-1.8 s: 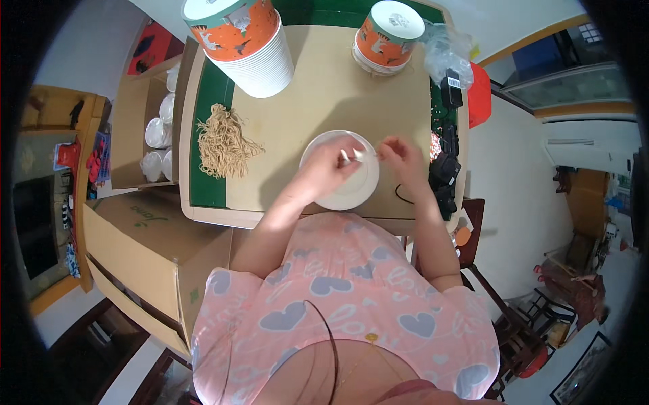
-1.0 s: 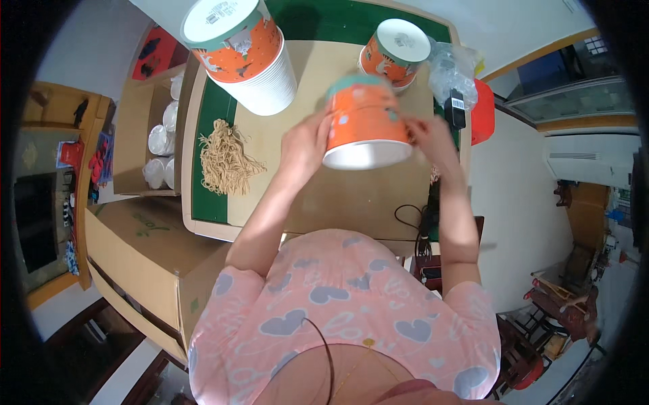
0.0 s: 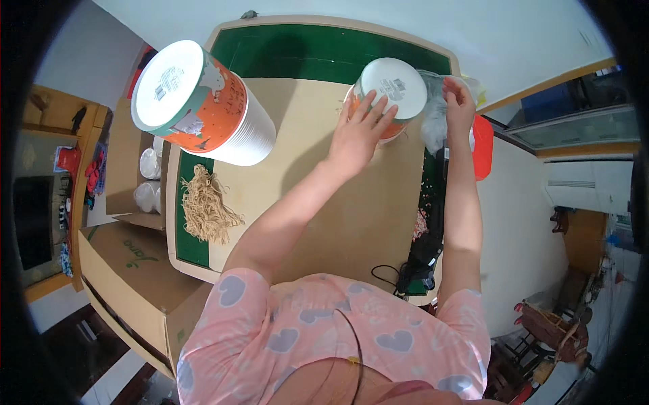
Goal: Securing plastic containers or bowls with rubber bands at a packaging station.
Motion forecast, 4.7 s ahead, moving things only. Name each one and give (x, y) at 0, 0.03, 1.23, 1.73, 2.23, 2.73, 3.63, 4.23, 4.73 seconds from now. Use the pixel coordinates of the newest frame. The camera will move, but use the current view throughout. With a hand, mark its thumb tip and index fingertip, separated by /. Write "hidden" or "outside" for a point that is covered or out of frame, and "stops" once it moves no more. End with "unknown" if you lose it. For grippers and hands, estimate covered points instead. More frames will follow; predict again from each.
orange and green paper bucket: (187, 98) (187, 98) (138, 125) (328, 234) (326, 235) (320, 244) stops
piece of tan twine: hidden hidden hidden hidden hidden hidden (322, 299) (320, 294) (328, 285)
left hand: (370, 134)/(396, 109) (368, 133)/(394, 109) (75, 122)/(68, 87) (213, 210)/(214, 206) (206, 181)/(206, 180) (227, 277)/(230, 274) (297, 299)/(297, 298) (315, 293)/(314, 293) (327, 281)/(320, 295)
right hand: (447, 94)/(445, 80) (447, 92)/(444, 78) (188, 118)/(144, 56) (366, 232)/(368, 219) (391, 245)/(400, 227) (325, 300)/(324, 285) (350, 307)/(348, 292) (325, 298)/(327, 296) (334, 287)/(336, 286)

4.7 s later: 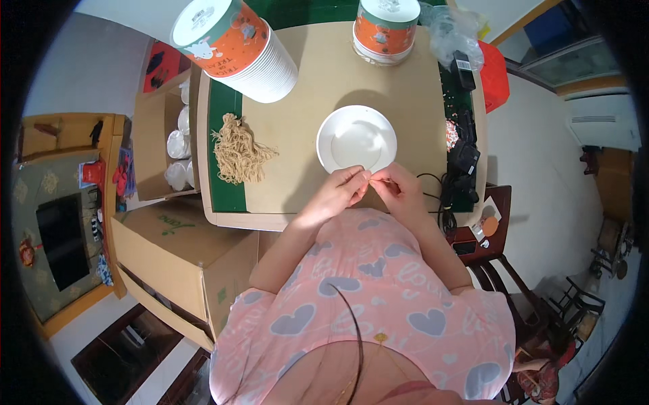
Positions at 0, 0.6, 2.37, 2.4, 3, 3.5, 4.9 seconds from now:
orange and green paper bucket: (356, 144) (356, 144) (345, 158) (340, 159) (332, 133) (330, 136) (343, 143)
piece of tan twine: (369, 179) (379, 157) (372, 130) (371, 133) (356, 140) (361, 141) (377, 143)
left hand: (367, 173)/(362, 192) (367, 152)/(367, 158) (359, 130)/(350, 133) (362, 132)/(352, 134) (347, 152)/(349, 135) (355, 150)/(356, 134) (374, 144)/(376, 146)
right hand: (375, 183)/(377, 180) (389, 161)/(390, 158) (381, 131)/(380, 130) (377, 137)/(376, 136) (364, 137)/(368, 134) (367, 142)/(372, 138) (381, 145)/(378, 125)

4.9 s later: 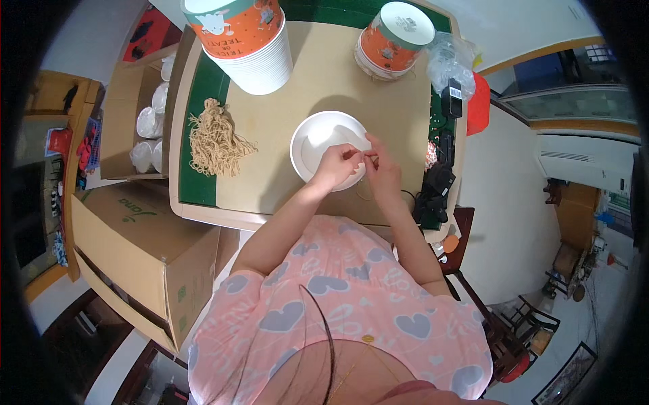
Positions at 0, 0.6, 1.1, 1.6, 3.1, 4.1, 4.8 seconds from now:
orange and green paper bucket: (330, 150) (333, 145) (336, 143) (340, 141) (336, 151) (327, 153) (327, 153)
piece of tan twine: (363, 155) (367, 153) (370, 154) (366, 146) (369, 172) (362, 170) (361, 170)
left hand: (359, 155)/(361, 157) (364, 157)/(358, 142) (364, 154)/(359, 140) (365, 150)/(368, 150) (370, 173)/(368, 172) (360, 172)/(359, 171) (357, 173)/(356, 170)
right hand: (367, 158)/(368, 138) (370, 157)/(374, 136) (372, 156)/(375, 135) (376, 155)/(376, 147) (376, 169)/(375, 168) (366, 172)/(366, 169) (364, 169)/(361, 169)

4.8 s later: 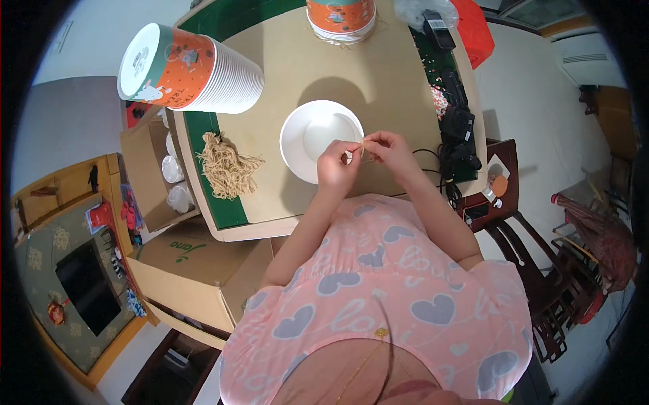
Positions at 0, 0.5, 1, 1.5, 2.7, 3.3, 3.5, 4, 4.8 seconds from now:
orange and green paper bucket: (321, 142) (321, 142) (321, 142) (321, 142) (315, 151) (316, 159) (318, 163) (324, 171) (323, 172)
piece of tan twine: (362, 146) (356, 148) (353, 145) (351, 147) (348, 150) stops
left hand: (359, 150)/(357, 148) (351, 148)/(352, 147) (351, 146)/(353, 147) (347, 148)/(347, 148) (345, 154)/(342, 152) (345, 155)/(343, 158) (341, 152)/(339, 151) (342, 150)/(346, 155) (355, 169)/(358, 174)
right hand: (365, 143)/(363, 144) (359, 150)/(361, 147) (358, 148)/(358, 146) (358, 150)/(359, 145) (357, 149)/(358, 148) (353, 151)/(357, 152) (354, 152)/(358, 152) (356, 151)/(356, 147) (361, 154)/(363, 150)

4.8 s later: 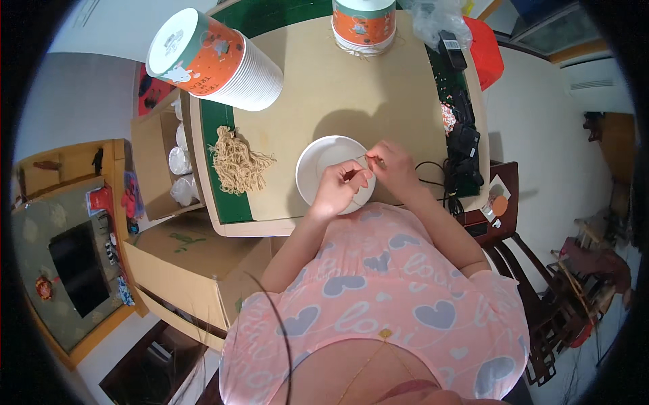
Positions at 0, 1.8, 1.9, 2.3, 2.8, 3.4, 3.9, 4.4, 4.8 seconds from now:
orange and green paper bucket: (335, 174) (337, 159) (337, 159) (338, 155) (300, 133) (298, 135) (304, 134) (310, 129) (315, 127)
piece of tan twine: (361, 159) (315, 154) (316, 155) (338, 163) (280, 196) (304, 166) (305, 145) (308, 128) (309, 127)
left hand: (366, 173)/(369, 178) (316, 184)/(318, 173) (320, 187)/(322, 176) (335, 189)/(332, 179) (324, 143)/(319, 135) (326, 150)/(322, 139) (337, 152)/(333, 142) (341, 149)/(338, 141) (351, 145)/(347, 139)
right hand: (373, 160)/(375, 157) (376, 171)/(368, 164) (376, 166)/(369, 158) (375, 137)/(372, 124) (316, 234)/(310, 228) (366, 157)/(363, 152) (345, 136)/(343, 133) (351, 144)/(352, 143) (361, 148)/(362, 144)

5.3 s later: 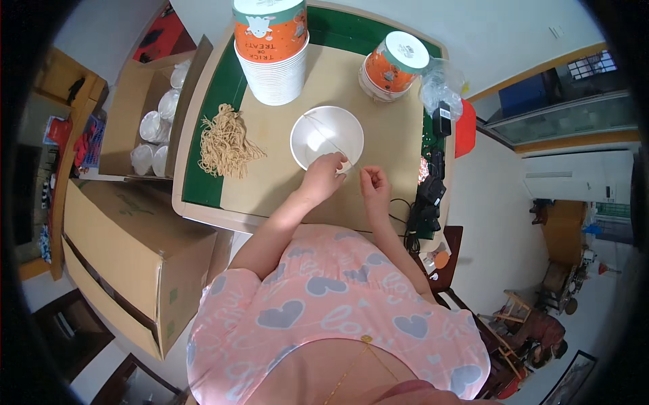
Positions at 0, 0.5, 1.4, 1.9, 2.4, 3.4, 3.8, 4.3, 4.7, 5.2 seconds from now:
orange and green paper bucket: (327, 140) (332, 145) (332, 145) (336, 149) (332, 146) (332, 148) (343, 137) (347, 143) stops
piece of tan twine: (329, 141) (327, 164) (326, 149) (330, 150) (340, 141) (340, 154) (355, 166) (359, 165) stops
left hand: (342, 173)/(342, 164) (347, 183)/(338, 190) (352, 175)/(352, 172) (352, 174)/(354, 171) (352, 169)/(351, 168) (325, 153)/(327, 144) (354, 177)/(353, 165) (359, 169)/(354, 169) (362, 168)/(356, 167) (353, 176)/(362, 176)
right hand: (363, 172)/(362, 172) (351, 191)/(351, 191) (361, 187)/(360, 187) (365, 180)/(364, 181) (367, 171)/(368, 165) (358, 160)/(358, 158) (360, 166)/(359, 163) stops

